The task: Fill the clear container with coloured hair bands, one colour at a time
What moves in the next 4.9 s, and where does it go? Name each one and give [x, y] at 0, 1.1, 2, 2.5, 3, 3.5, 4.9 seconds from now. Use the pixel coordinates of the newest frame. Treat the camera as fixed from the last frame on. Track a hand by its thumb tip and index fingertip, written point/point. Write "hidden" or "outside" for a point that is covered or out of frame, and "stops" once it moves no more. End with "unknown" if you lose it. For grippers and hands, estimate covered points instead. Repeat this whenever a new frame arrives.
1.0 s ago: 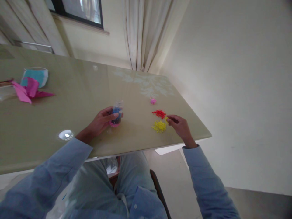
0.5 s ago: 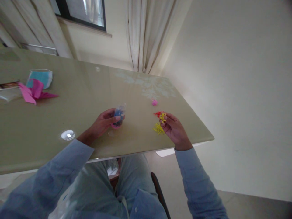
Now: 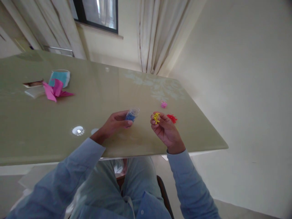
small clear container: [131, 116] [132, 119] [131, 117] [131, 120] [131, 121] [132, 120] [139, 116]
bunch of yellow hair bands: [156, 118] [139, 114] [135, 116] [134, 118] [133, 118] [133, 118] [140, 116]
left hand: [132, 123]/[135, 114] [134, 126]/[137, 116] [133, 124]/[136, 118] [133, 125]/[135, 120] [132, 124]/[135, 122] [131, 126]/[137, 119] [168, 133]/[171, 133]
right hand: [156, 118]/[155, 114] [140, 112]/[141, 116] [140, 108]/[134, 106] [135, 122]/[133, 117] [135, 121]/[133, 114] [144, 129]/[145, 116] [136, 119]/[136, 110]

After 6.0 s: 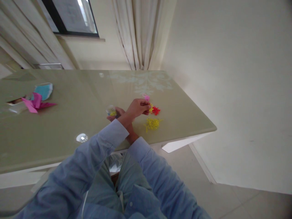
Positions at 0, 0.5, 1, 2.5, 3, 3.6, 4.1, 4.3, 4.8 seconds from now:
small clear container: [112, 113] hidden hidden [110, 117] [111, 117] [111, 118] stops
bunch of yellow hair bands: [151, 109] [144, 100] [93, 103] [99, 108] [105, 113] [107, 116] hidden hidden hidden
left hand: [152, 107]/[151, 107] [147, 99]/[143, 98] [95, 101]/[93, 100] [95, 110]/[101, 109] [102, 114]/[108, 112] [103, 114]/[107, 117] [105, 110]/[106, 110] [103, 109]/[107, 110] [109, 121]/[110, 119]
right hand: [105, 116]/[109, 109] [113, 118]/[113, 116] unknown

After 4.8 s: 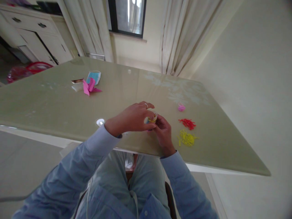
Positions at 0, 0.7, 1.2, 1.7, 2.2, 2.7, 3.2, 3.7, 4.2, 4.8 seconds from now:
small clear container: [152, 120] [152, 121] [151, 121] [151, 121] [151, 121] [151, 121] [152, 122] [145, 117] [143, 118] [141, 119]
left hand: [154, 124]/[153, 121] [153, 122]/[155, 117] [154, 124]/[152, 119] [154, 123]/[153, 117] [155, 127]/[154, 121] [153, 128]/[152, 123] [153, 134]/[153, 112] [149, 126]/[148, 119] [146, 125]/[145, 119] [145, 124]/[145, 115]
right hand: [151, 124]/[153, 115] [151, 122]/[153, 114] [150, 124]/[152, 115] [150, 123]/[152, 114] [150, 124]/[152, 114] [149, 123]/[152, 115] [151, 122]/[153, 115] [159, 121]/[159, 114] [197, 134]/[197, 127] [192, 143]/[191, 134]

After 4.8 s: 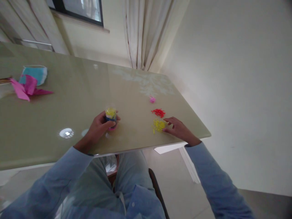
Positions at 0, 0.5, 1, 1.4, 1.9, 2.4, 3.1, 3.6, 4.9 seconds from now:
small clear container: [111, 117] [110, 115] [110, 115] [110, 114] [114, 118] [117, 119] [118, 120] [117, 118] [115, 116]
bunch of yellow hair bands: hidden [160, 125] [164, 123] [167, 120] [153, 114] [133, 112] [122, 115] [118, 114] hidden
left hand: [117, 122]/[116, 113] [117, 119]/[114, 111] [117, 120]/[115, 111] [117, 120]/[115, 111] [120, 125]/[119, 116] [120, 126]/[121, 116] [120, 126]/[124, 116] [121, 125]/[123, 114] [120, 125]/[121, 114]
right hand: [163, 128]/[162, 121] [163, 125]/[159, 124] [166, 121]/[163, 121] [168, 117]/[167, 116] [155, 113]/[152, 111] [134, 113]/[132, 111] [124, 114]/[122, 115] [121, 109]/[122, 112] [121, 111]/[121, 107]

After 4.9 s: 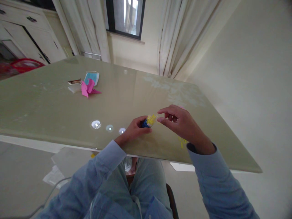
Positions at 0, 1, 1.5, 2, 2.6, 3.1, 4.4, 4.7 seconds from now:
small clear container: [148, 122] [147, 120] [148, 120] [147, 121] [155, 130] [179, 138] [216, 141] [218, 142]
left hand: [153, 131]/[153, 121] [152, 129]/[152, 121] [152, 130]/[151, 121] [152, 130]/[150, 122] [160, 138]/[155, 124] [157, 135]/[155, 125] [185, 139]/[184, 139] [183, 137]/[183, 139]
right hand: [158, 119]/[157, 115] [161, 123]/[159, 124] [179, 127]/[178, 129] [192, 138]/[191, 140] [161, 137]/[163, 126] [177, 140]/[179, 131] [221, 140]/[218, 136] [225, 140]/[220, 136]

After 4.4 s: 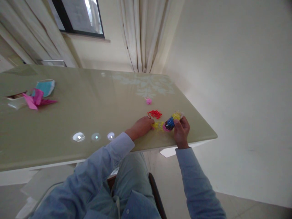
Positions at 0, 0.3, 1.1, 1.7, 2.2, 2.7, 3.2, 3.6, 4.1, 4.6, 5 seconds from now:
small clear container: [173, 122] [174, 121] [174, 121] [171, 122] [168, 123] [118, 121] [105, 119] stops
bunch of yellow hair bands: [155, 125] [154, 127] [147, 122] [145, 119] [140, 115] [102, 111] [85, 110] [97, 112] [98, 116] [99, 117] hidden
left hand: [152, 127]/[152, 127] [150, 125]/[152, 127] [148, 119]/[146, 118] [147, 117]/[144, 117] [139, 113]/[137, 113] [102, 111]/[99, 111] [81, 108]/[84, 109] [94, 110]/[93, 110] [95, 114]/[100, 115] [98, 113]/[103, 108] [98, 111]/[104, 104]
right hand: [175, 119]/[175, 116] [178, 118]/[177, 116] [177, 118]/[177, 116] [173, 119]/[173, 117] [168, 121]/[169, 118] [115, 124]/[118, 115] [102, 123]/[104, 114] stops

